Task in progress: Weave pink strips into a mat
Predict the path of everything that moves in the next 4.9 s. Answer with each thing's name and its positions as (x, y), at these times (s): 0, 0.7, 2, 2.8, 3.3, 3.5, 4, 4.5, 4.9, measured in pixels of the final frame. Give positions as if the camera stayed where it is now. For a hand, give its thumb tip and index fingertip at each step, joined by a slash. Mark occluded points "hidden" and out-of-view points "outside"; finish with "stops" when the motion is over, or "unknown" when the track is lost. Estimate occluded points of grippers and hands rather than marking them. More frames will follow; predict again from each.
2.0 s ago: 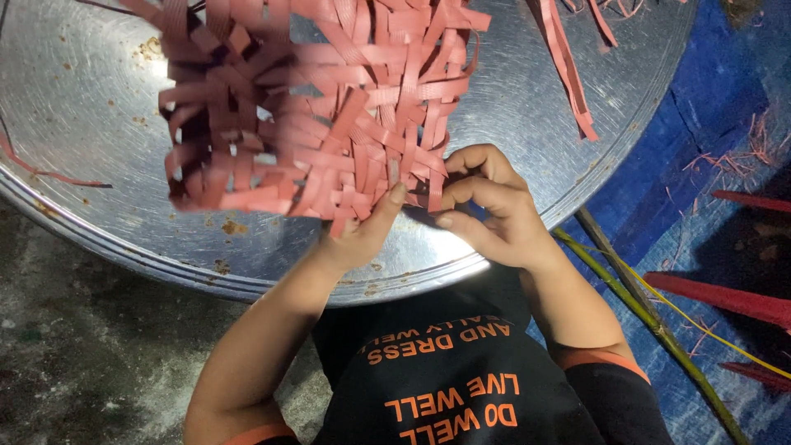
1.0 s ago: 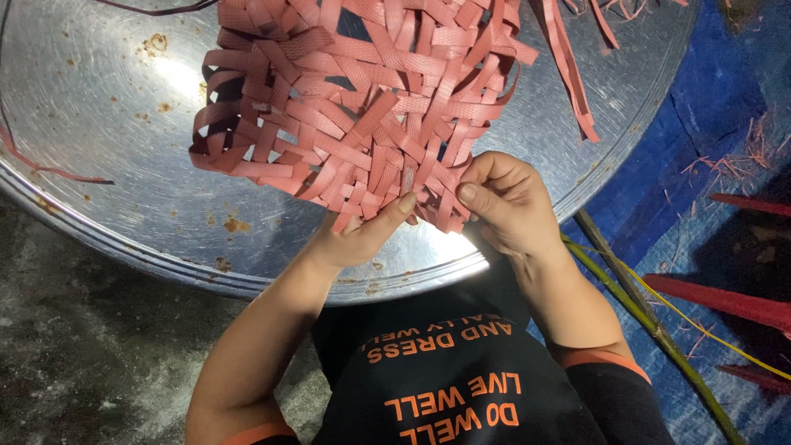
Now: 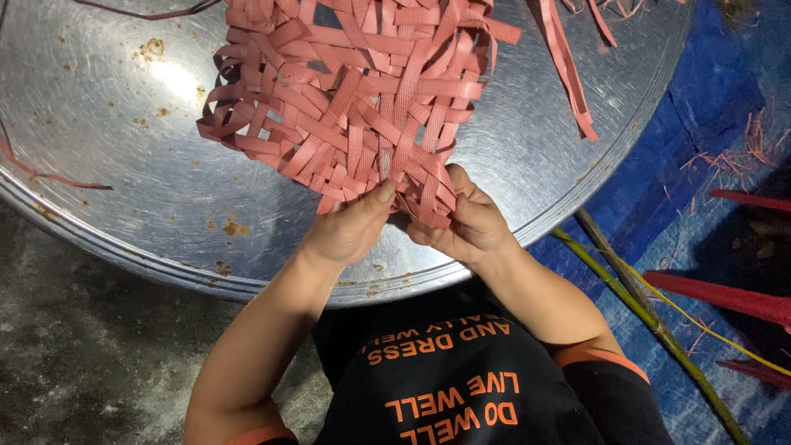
pink woven mat: (356, 101) (387, 107) (357, 104) (396, 105) (383, 132) (379, 126) (390, 126) stops
left hand: (394, 186)/(402, 141) (403, 203)/(409, 160) (428, 188)/(440, 180) (426, 197)/(448, 179) (434, 214)/(456, 192) (434, 213)/(451, 201) (435, 216)/(450, 217) (431, 220)/(442, 221) (420, 213)/(423, 212)
right hand: (460, 200)/(451, 196) (456, 207)/(443, 199) (440, 195)/(450, 178) (477, 158)/(485, 156) (408, 113)/(389, 82) (393, 102)/(377, 74) (411, 47)/(434, 52) (421, 21)/(447, 30) (425, 37)/(443, 33)

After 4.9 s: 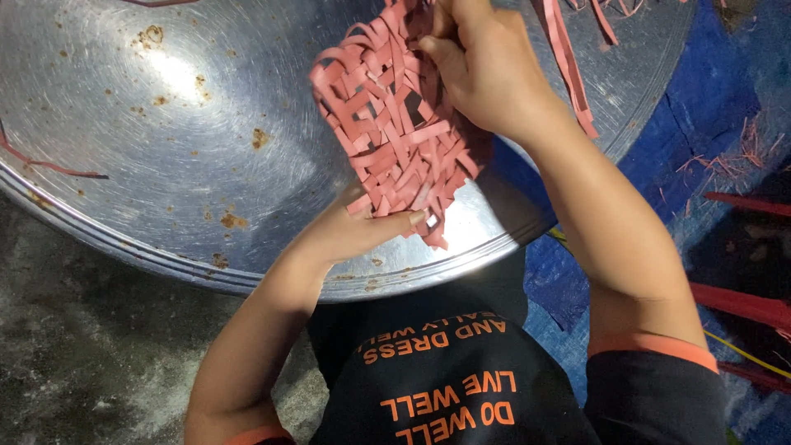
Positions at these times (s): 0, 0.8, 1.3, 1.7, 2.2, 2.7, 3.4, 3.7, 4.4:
left hand: (422, 214)/(425, 213) (423, 200)/(414, 153) (415, 193)/(411, 160) (414, 199)/(412, 161) (419, 200)/(415, 158) (421, 208)/(416, 162) (424, 208)/(421, 162) stops
right hand: (428, 40)/(447, 36) (386, 62)/(393, 64) (397, 45)/(400, 55) (405, 36)/(408, 47) (387, 68)/(403, 76) (383, 75)/(386, 97) (401, 99)/(401, 100) (405, 97)/(398, 104) (396, 100)/(395, 107)

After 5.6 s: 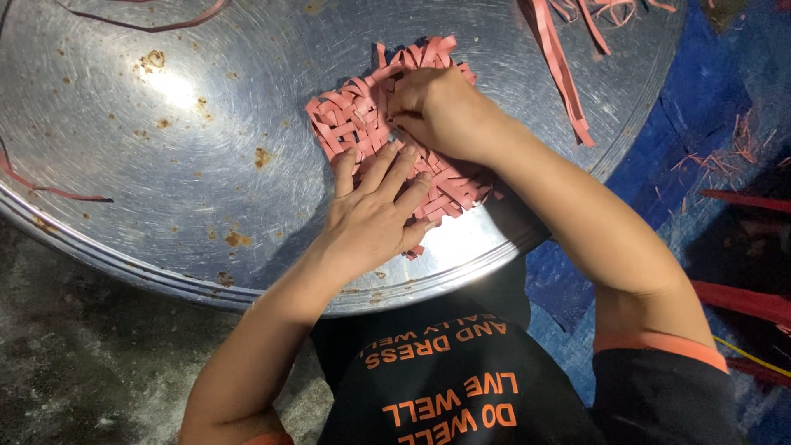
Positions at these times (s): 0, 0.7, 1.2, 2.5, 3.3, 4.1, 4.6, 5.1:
pink woven mat: (400, 138) (404, 138) (397, 139) (399, 142) (411, 146) (412, 148) (479, 276) (424, 236)
left hand: (432, 223)/(427, 176) (436, 224)/(429, 180) (439, 231)/(432, 177) (408, 185)/(397, 183) (351, 166)/(354, 162) (379, 277)/(368, 227) (444, 325)/(441, 257) (408, 176)/(400, 175)
right hand: (397, 118)/(394, 118) (403, 111)/(416, 109) (404, 143)/(401, 143) (416, 158)/(396, 134) (413, 276)/(391, 233) (419, 242)/(410, 227) (520, 252)/(490, 252) (454, 149)/(455, 118)

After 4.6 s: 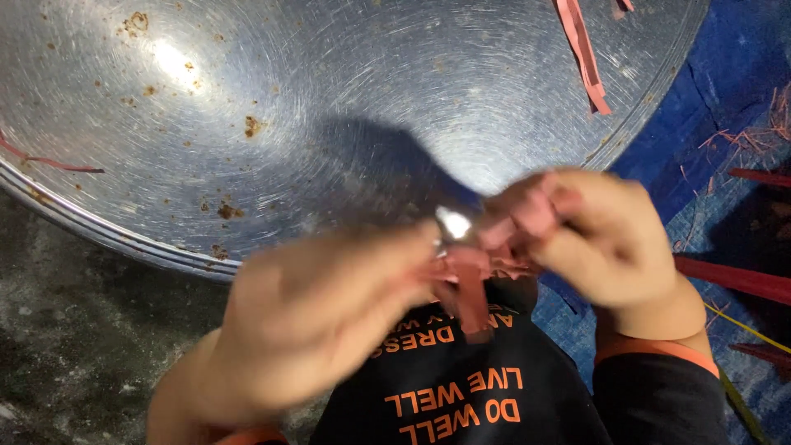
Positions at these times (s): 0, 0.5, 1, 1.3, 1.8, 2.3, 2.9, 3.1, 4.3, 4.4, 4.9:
pink woven mat: (480, 257) (424, 214) (427, 219) (438, 231) (438, 235) (427, 232) (417, 227) (409, 213) (411, 222) stops
pink strip: hidden hidden hidden hidden hidden hidden hidden hidden hidden (551, 48) (494, 116)
left hand: (438, 310)/(431, 235) (408, 148)/(400, 148) (408, 141)/(398, 169) (417, 161)/(433, 152) (425, 174)/(418, 160) (416, 170)/(417, 173) (397, 163)/(396, 176) (372, 146)/(373, 157) (389, 146)/(390, 157) (390, 147)/(380, 166) (389, 161)/(401, 150)
right hand: (527, 231)/(494, 232) (457, 117)/(460, 82) (473, 145)/(437, 135) (460, 166)/(432, 165) (450, 154)/(449, 161) (478, 158)/(445, 155) (538, 28)/(541, 26) (596, 25)/(621, 43) unknown

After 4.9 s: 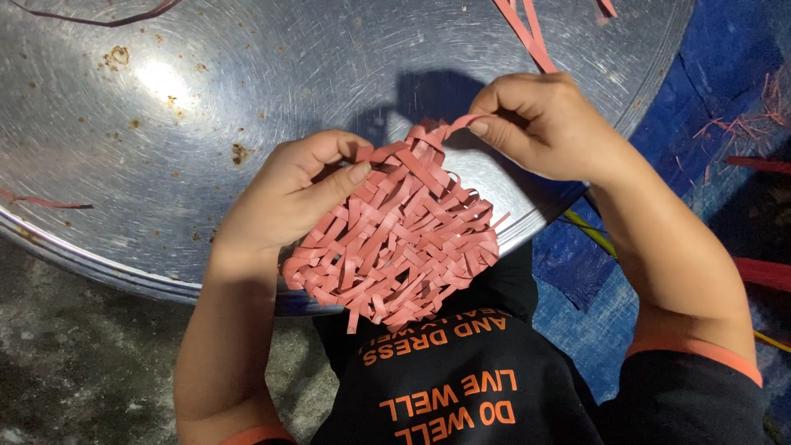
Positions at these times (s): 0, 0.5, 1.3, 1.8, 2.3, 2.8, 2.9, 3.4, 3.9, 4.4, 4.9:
pink woven mat: (395, 231) (400, 241) (407, 244) (405, 245) (401, 249) (395, 238) (389, 238) (367, 240) (372, 235) (366, 248) (363, 254)
pink strip: (470, 120) (419, 128) (542, 121) (543, 124) (546, 140) (554, 147) (533, 126) hidden hidden hidden hidden
left hand: (366, 170)/(378, 158) (385, 185)/(399, 162) (395, 189)/(400, 165) (365, 187)/(390, 167) (402, 190)/(396, 173) (381, 169)/(378, 143) (369, 164)/(362, 139) (342, 156)/(337, 139) (336, 160)/(330, 150) (323, 159)/(318, 149) (346, 160)/(349, 158)
right hand: (472, 124)/(476, 125) (436, 122)/(417, 119) (407, 171)/(396, 161) (416, 168)/(401, 172) (416, 178)/(395, 171) (415, 154)/(409, 138) (408, 147)/(398, 131) (377, 147)/(364, 123) (363, 154)/(356, 141) (361, 154)/(361, 143) (373, 177)/(379, 157)

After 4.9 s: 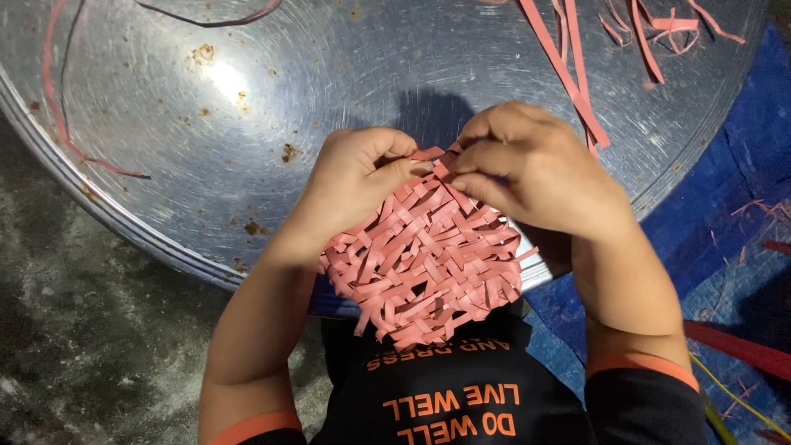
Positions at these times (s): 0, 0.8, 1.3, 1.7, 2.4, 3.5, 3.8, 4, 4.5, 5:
pink woven mat: (423, 250) (431, 253) (406, 251) (405, 256) (404, 251) (403, 250) (404, 245) (402, 245) (402, 255) (398, 248)
pink strip: hidden (515, 204) (504, 214) (506, 229) (513, 226) (522, 237) (519, 217) (509, 218) (506, 229) (466, 174)
left hand: (420, 163)/(423, 162) (460, 170)/(434, 137) (457, 165)/(460, 106) (424, 186)/(438, 152) (442, 195)/(460, 147) (443, 180)/(439, 158) (445, 177)/(447, 146) (437, 176)/(449, 138) (462, 204)/(449, 179) (446, 169)/(427, 171)
right hand: (450, 179)/(457, 163) (459, 155)/(448, 154) (461, 159)/(447, 161) (469, 171)/(460, 172) (477, 174)/(464, 173) (462, 180)/(481, 186) (463, 163)/(459, 169) (462, 159)/(457, 150) (460, 175)/(462, 176) (468, 189)/(453, 163)

